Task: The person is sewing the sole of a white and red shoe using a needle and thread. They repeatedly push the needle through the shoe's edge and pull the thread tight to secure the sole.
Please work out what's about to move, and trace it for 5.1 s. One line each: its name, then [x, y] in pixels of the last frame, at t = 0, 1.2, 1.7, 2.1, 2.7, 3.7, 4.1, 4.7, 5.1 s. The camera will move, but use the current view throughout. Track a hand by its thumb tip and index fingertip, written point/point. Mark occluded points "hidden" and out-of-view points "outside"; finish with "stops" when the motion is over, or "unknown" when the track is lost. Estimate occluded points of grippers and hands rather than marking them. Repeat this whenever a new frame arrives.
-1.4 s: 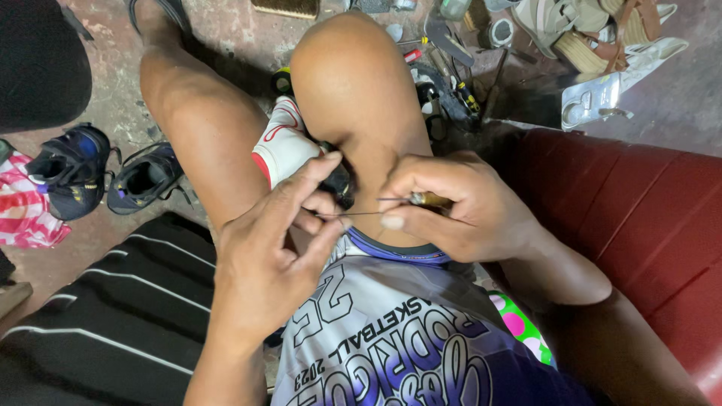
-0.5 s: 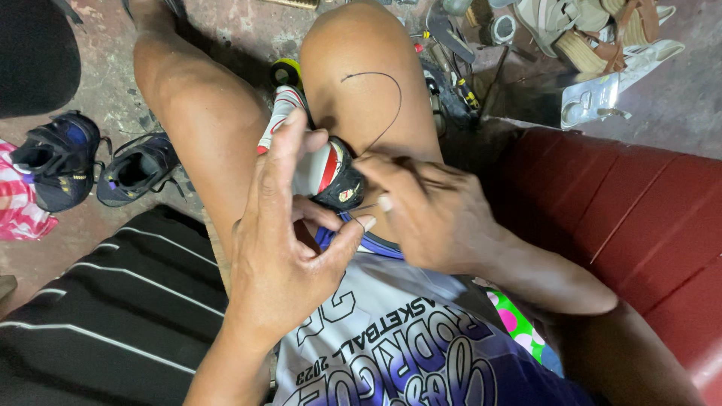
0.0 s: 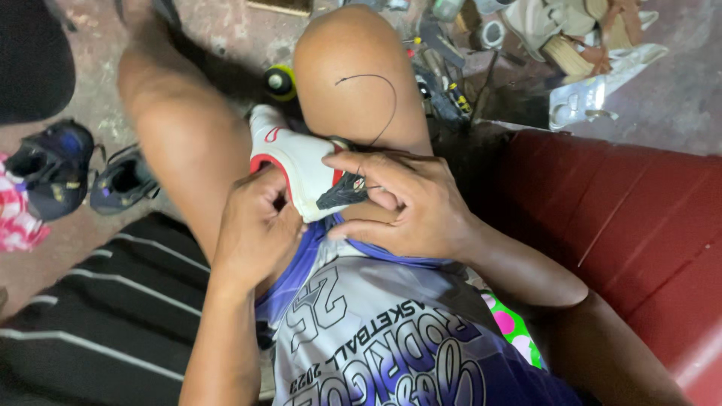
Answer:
white and red shoe: [305, 165] [319, 152] [307, 150] [307, 145] [311, 141] [305, 139] [305, 147] [302, 146] [303, 135]
wooden-handled sewing awl: [381, 189] [431, 189] [440, 189] [448, 189] [457, 193] [452, 187] [438, 198] [431, 196] [430, 183]
black thread: [393, 101] [393, 101] [393, 101] [393, 101] [393, 101] [405, 84] [403, 95] [402, 90] [395, 84]
left hand: [302, 197]/[312, 187] [339, 202]/[327, 190] [356, 209]/[344, 184] [360, 208]/[344, 186] [362, 205]/[340, 200] [345, 217]/[348, 207] [338, 210]/[290, 244] [247, 220]/[257, 217] [347, 192]/[330, 192]
right hand: [341, 239]/[332, 159] [440, 195]/[447, 187] [472, 160]/[462, 140] [454, 193]/[455, 184] [402, 240]/[440, 135] [381, 223]/[432, 163] [365, 231]/[417, 159] [362, 224]/[413, 163] [358, 218]/[402, 146]

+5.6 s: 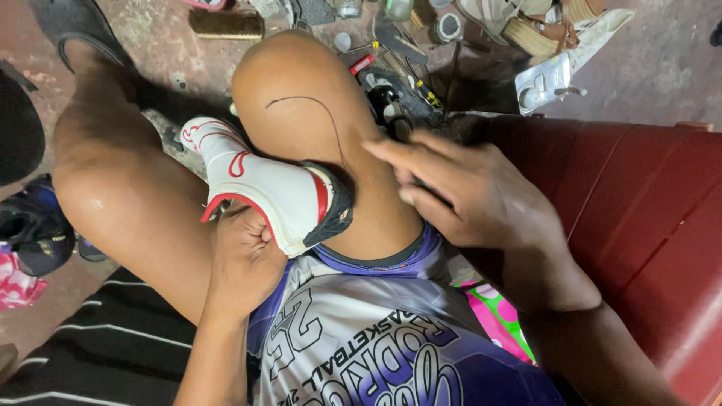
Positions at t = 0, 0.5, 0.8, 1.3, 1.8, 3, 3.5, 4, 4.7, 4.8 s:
white and red shoe: [271, 188] [263, 192] [265, 197] [266, 198] [266, 201] [258, 202] [255, 197] [246, 192] [205, 191] [205, 194]
wooden-handled sewing awl: [417, 183] [389, 186] [396, 188] [393, 177] [344, 169] [427, 161] [343, 229] [343, 225] [357, 220] [356, 217]
black thread: [329, 116] [353, 194] [347, 195] [343, 192] hidden [349, 164] [362, 164] stops
left hand: [295, 223]/[289, 229] [287, 215]/[285, 227] [282, 206]/[277, 207] [283, 235]/[272, 177] [291, 219]/[300, 210] [253, 222]/[268, 196] [247, 224]/[266, 199] [256, 224]/[266, 205] [297, 232]/[295, 231] [299, 230]/[295, 237]
right hand: [407, 194]/[368, 139] [357, 210]/[364, 196] [367, 206]/[377, 203] [389, 166]/[385, 181] [334, 178]/[349, 195] [426, 139]/[394, 140] [339, 233]/[313, 216] [348, 229]/[316, 213] [368, 221]/[340, 205] [374, 224]/[346, 207]

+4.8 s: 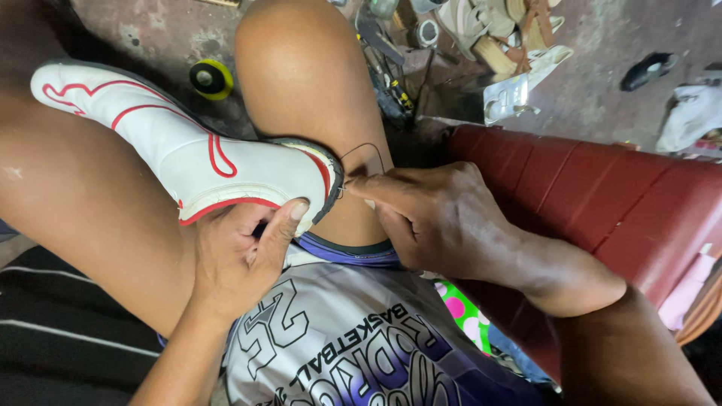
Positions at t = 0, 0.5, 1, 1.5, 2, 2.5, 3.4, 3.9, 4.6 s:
white and red shoe: [192, 152] [192, 162] [196, 160] [192, 154] [242, 138] [212, 187] [201, 185] [207, 144] [212, 164]
wooden-handled sewing awl: [368, 196] [367, 198] [364, 197] [370, 192] [410, 174] [356, 235] [367, 246] [398, 183] [365, 193]
black thread: [367, 144] [367, 144] [367, 144] [286, 184] [182, 236] [363, 147] [372, 159] [296, 214] [360, 140]
left hand: [298, 207]/[291, 215] [299, 212]/[298, 211] [299, 211]/[298, 210] [302, 203]/[295, 206] [135, 283]/[121, 271] [289, 244]/[297, 237] [291, 253]/[294, 237] [258, 243]/[265, 236] [287, 212]/[298, 208]
right hand: [386, 206]/[359, 185] [371, 203]/[358, 193] [362, 201]/[354, 193] [346, 197]/[344, 182] [399, 178]/[395, 181] [356, 239]/[354, 228] [371, 250]/[365, 232] [382, 185]/[371, 175] [362, 201]/[356, 186]

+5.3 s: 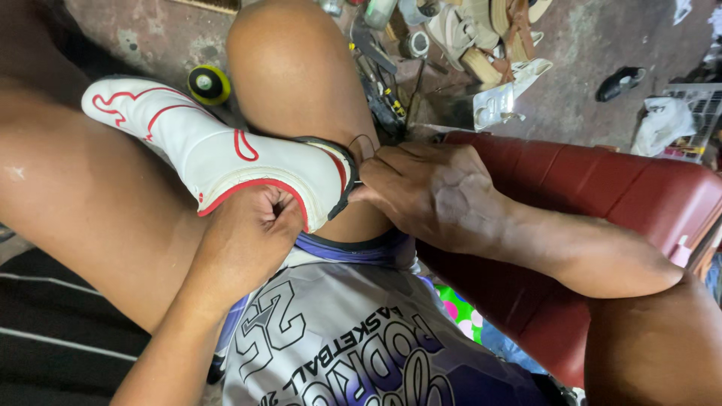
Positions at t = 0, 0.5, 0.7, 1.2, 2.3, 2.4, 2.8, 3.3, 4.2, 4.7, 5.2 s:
white and red shoe: [226, 156] [230, 158] [236, 171] [232, 174] [234, 157] [243, 158] [255, 163] [251, 165] [282, 167] stops
wooden-handled sewing awl: [372, 186] [429, 166] [409, 168] [359, 181] [384, 191] [357, 197] [440, 42] [351, 190] [395, 166] [409, 162] [399, 169]
black thread: [363, 140] [364, 163] [346, 173] [312, 181] [326, 205] [310, 209] [311, 219] [326, 200] [307, 162] [297, 141] [292, 146]
left hand: [300, 205]/[279, 232] [284, 187]/[296, 198] [245, 197]/[252, 188] [209, 241]/[186, 211] [305, 228]/[293, 142] [317, 221]/[283, 124] [318, 226]/[231, 105] [227, 217]/[224, 182] [222, 210]/[224, 230] [327, 218]/[319, 198] [244, 202]/[215, 257]
right hand: [357, 200]/[379, 187] [389, 177]/[447, 158] [376, 183]/[419, 167] [327, 199]/[361, 183] [346, 212]/[352, 203] [320, 220]/[318, 201] [414, 45]/[417, 27] [342, 198]/[311, 156] [342, 205]/[345, 140] [361, 208]/[369, 139] [347, 210]/[348, 145]

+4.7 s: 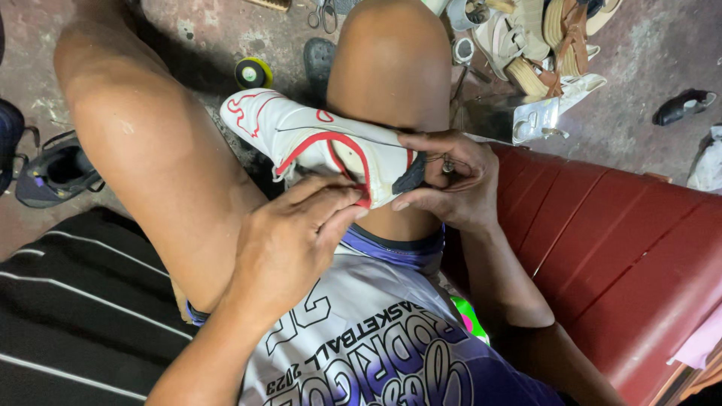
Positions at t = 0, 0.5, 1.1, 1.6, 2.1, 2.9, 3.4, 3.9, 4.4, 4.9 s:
white and red shoe: [325, 149] [326, 154] [316, 158] [316, 156] [311, 155] [312, 152] [313, 152] [298, 143] [311, 144] [301, 150]
wooden-handled sewing awl: [448, 167] [436, 172] [427, 167] [412, 177] [406, 182] [406, 141] [403, 138] [420, 160] [425, 163] [441, 126]
black thread: [344, 133] [332, 140] [181, 212] [185, 217] [193, 207] [189, 200] [185, 203] [189, 200] [195, 194] [194, 195]
left hand: [362, 211]/[358, 191] [284, 187]/[252, 234] [88, 231]/[80, 261] [321, 188]/[324, 178] [322, 189]/[328, 186] [313, 190]/[319, 186] [315, 186]/[313, 188] [315, 195]/[303, 196] [313, 191]/[312, 190] [310, 188]/[306, 188]
right hand: [394, 207]/[410, 140] [380, 207]/[390, 144] [372, 207]/[379, 144] [359, 212]/[368, 149] [354, 220]/[366, 127] [390, 151]/[366, 147] [391, 145]/[369, 133] [417, 165]/[405, 155] [433, 160]/[386, 144] [440, 132]/[390, 98]

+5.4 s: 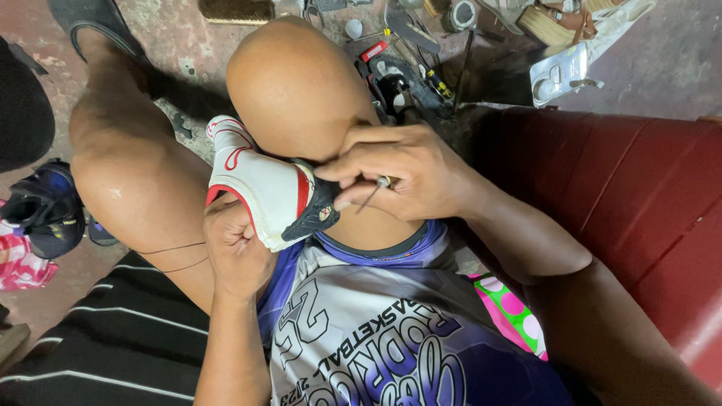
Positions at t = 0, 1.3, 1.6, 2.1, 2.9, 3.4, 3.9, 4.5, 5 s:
white and red shoe: [269, 186] [276, 197] [273, 197] [285, 202] [286, 198] [266, 185] [255, 174] [217, 180] [221, 183]
wooden-handled sewing awl: [382, 183] [380, 179] [428, 182] [360, 185] [364, 187] [425, 186] [354, 217] [358, 215] [365, 219]
black thread: [171, 255] [178, 259] [363, 204] [183, 256] [182, 251] [173, 263] stops
left hand: [286, 212]/[284, 214] [281, 217]/[288, 187] [284, 225]/[288, 203] [307, 230]/[310, 220] [289, 219]/[305, 204] [267, 206]/[284, 190] [270, 207]/[282, 191] [301, 218]/[299, 211] [287, 224]/[294, 208]
right hand: [339, 206]/[324, 175] [354, 201]/[358, 190] [399, 201]/[415, 201] [350, 195]/[367, 212] [345, 201]/[358, 212] [400, 177]/[383, 176] [349, 220]/[325, 204] [370, 224]/[344, 203] [370, 222]/[343, 211]

